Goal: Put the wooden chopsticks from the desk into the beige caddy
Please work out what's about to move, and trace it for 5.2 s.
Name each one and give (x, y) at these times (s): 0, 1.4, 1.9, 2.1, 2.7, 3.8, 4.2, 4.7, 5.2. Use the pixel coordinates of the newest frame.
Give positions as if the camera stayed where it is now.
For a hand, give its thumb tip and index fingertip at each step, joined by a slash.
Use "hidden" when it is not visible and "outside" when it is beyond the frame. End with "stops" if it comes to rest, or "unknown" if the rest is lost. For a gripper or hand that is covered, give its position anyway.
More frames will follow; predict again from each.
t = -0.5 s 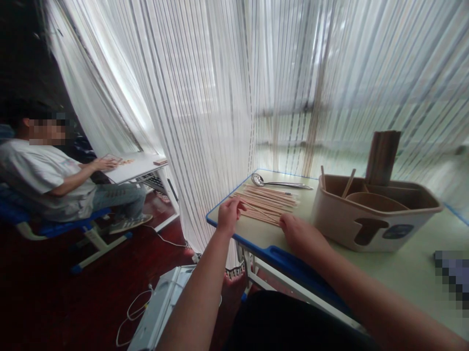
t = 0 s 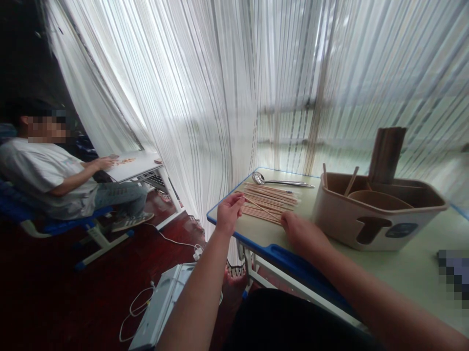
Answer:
light wooden chopstick: (262, 210) (258, 205) (309, 144) (326, 143) (327, 175) (343, 177) (353, 185) (349, 187) (351, 188)
left hand: (245, 197)/(243, 194) (231, 191)/(228, 192) (321, 146)/(315, 142) (336, 151)/(333, 146) (326, 163)/(324, 159) (350, 181)/(346, 176) (365, 190)/(359, 185) (316, 170)/(326, 169) (324, 181)/(323, 173)
right hand: (282, 220)/(283, 224) (281, 218)/(278, 217) (335, 188)/(330, 178) (341, 182)/(334, 181) (333, 184)/(331, 187) (388, 177)/(380, 176) (373, 182)/(364, 187) (364, 187)/(362, 188) (362, 187)/(357, 189)

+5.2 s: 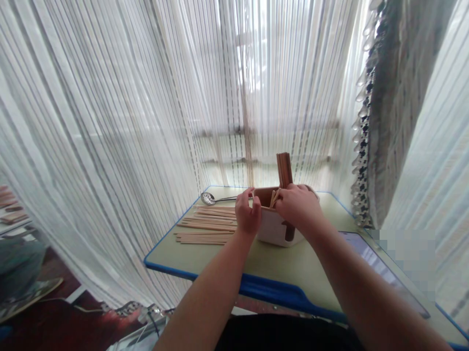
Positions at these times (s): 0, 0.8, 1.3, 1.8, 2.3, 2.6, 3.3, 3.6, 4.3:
light wooden chopstick: hidden hidden hidden hidden hidden hidden (213, 244) (219, 243) (218, 223)
left hand: (255, 196)/(255, 189) (256, 197)/(255, 189) (256, 197)/(255, 189) (255, 197)/(254, 189) (255, 198)/(253, 190) (227, 196)/(229, 193) (202, 221)/(204, 224) (221, 239)/(216, 235) (213, 227)/(216, 226)
right hand: (279, 197)/(278, 198) (280, 187)/(278, 181) (278, 183)/(277, 179) (287, 190)/(272, 193) (279, 194)/(268, 186) (260, 231)/(250, 214) (227, 245)/(229, 244) (231, 246)/(232, 248) (235, 221)/(229, 219)

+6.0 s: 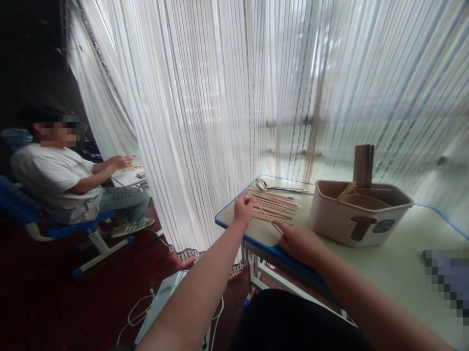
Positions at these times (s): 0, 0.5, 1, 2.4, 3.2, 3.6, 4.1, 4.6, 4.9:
light wooden chopstick: (266, 214) (270, 213) (298, 187) (339, 192) (349, 187) hidden hidden hidden hidden
left hand: (254, 198)/(250, 191) (260, 200)/(258, 195) (298, 165)/(294, 162) (336, 189)/(339, 188) (341, 192)/(347, 189) (287, 193)/(286, 187) (245, 210)/(240, 204) (239, 213)/(243, 207) (243, 212)/(248, 210)
right hand: (283, 235)/(273, 222) (285, 232)/(284, 232) (302, 213)/(296, 208) (348, 196)/(345, 192) (353, 195)/(351, 187) (350, 202)/(358, 193) (287, 226)/(282, 226) (289, 229)/(288, 233) (292, 223)/(293, 226)

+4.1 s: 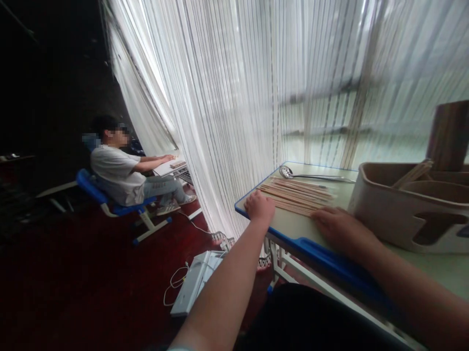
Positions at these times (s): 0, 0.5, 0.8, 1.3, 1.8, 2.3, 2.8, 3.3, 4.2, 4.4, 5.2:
light wooden chopstick: (289, 210) (288, 211) (294, 206) (305, 196) (307, 199) (308, 197) (404, 184) outside (448, 164) (461, 173) (449, 172)
left hand: (266, 198)/(261, 192) (259, 201)/(264, 195) (264, 200)/(269, 198) (270, 196)/(271, 193) (282, 200)/(277, 187) (277, 198)/(278, 193) (326, 192)/(333, 187) (376, 170)/(380, 165) (433, 181)/(435, 177) (410, 176)/(410, 175) (422, 182)/(415, 176)
right hand: (315, 218)/(309, 217) (318, 221)/(317, 226) (322, 215)/(323, 218) (344, 200)/(340, 195) (344, 200)/(348, 196) (347, 198)/(351, 195) outside unknown

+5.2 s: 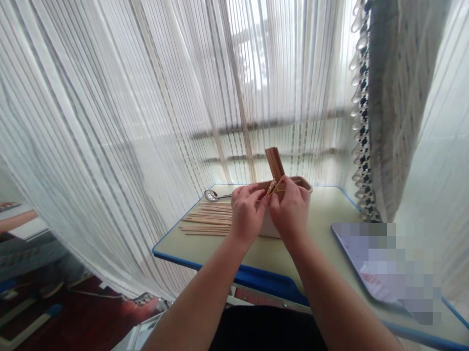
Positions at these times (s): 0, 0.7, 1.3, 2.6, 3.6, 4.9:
light wooden chopstick: hidden hidden (210, 233) (218, 229) (220, 220) (224, 167)
left hand: (266, 196)/(266, 192) (260, 200)/(261, 192) (214, 243)/(219, 234) (214, 234)/(216, 230) (183, 226)/(182, 219) (218, 161)/(221, 161)
right hand: (278, 194)/(281, 178) (282, 195)/(284, 174) (265, 211)/(259, 193) (228, 235)/(230, 223) (241, 223)/(238, 223) (270, 203)/(270, 196)

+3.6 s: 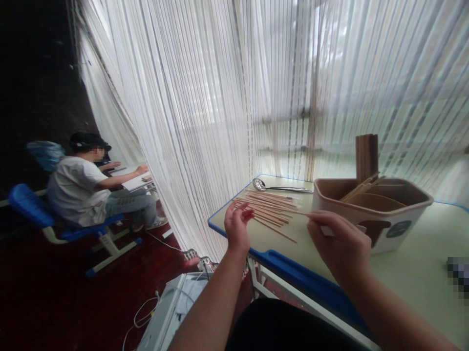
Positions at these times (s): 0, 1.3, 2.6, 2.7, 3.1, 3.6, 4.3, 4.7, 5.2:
light wooden chopstick: (278, 210) (298, 152) hidden hidden hidden hidden hidden hidden hidden
light wooden chopstick: (273, 228) (273, 228) (271, 228) (270, 228) (255, 218) (258, 216) (245, 220) (247, 226) (266, 216)
left hand: (240, 206)/(238, 200) (298, 143)/(296, 145) (280, 239)/(286, 243) (281, 238)/(283, 241) (270, 226)/(276, 221) (240, 217)/(244, 207) (213, 212)/(209, 207) (224, 217)/(219, 214) (266, 210)/(271, 208)
right hand: (313, 219)/(309, 217) (360, 204)/(362, 195) (336, 216)/(343, 206) (328, 219)/(333, 210) (295, 236)/(294, 220) (288, 227)/(286, 224) (282, 233)/(280, 229) (280, 237)/(278, 239) (280, 236)/(280, 238)

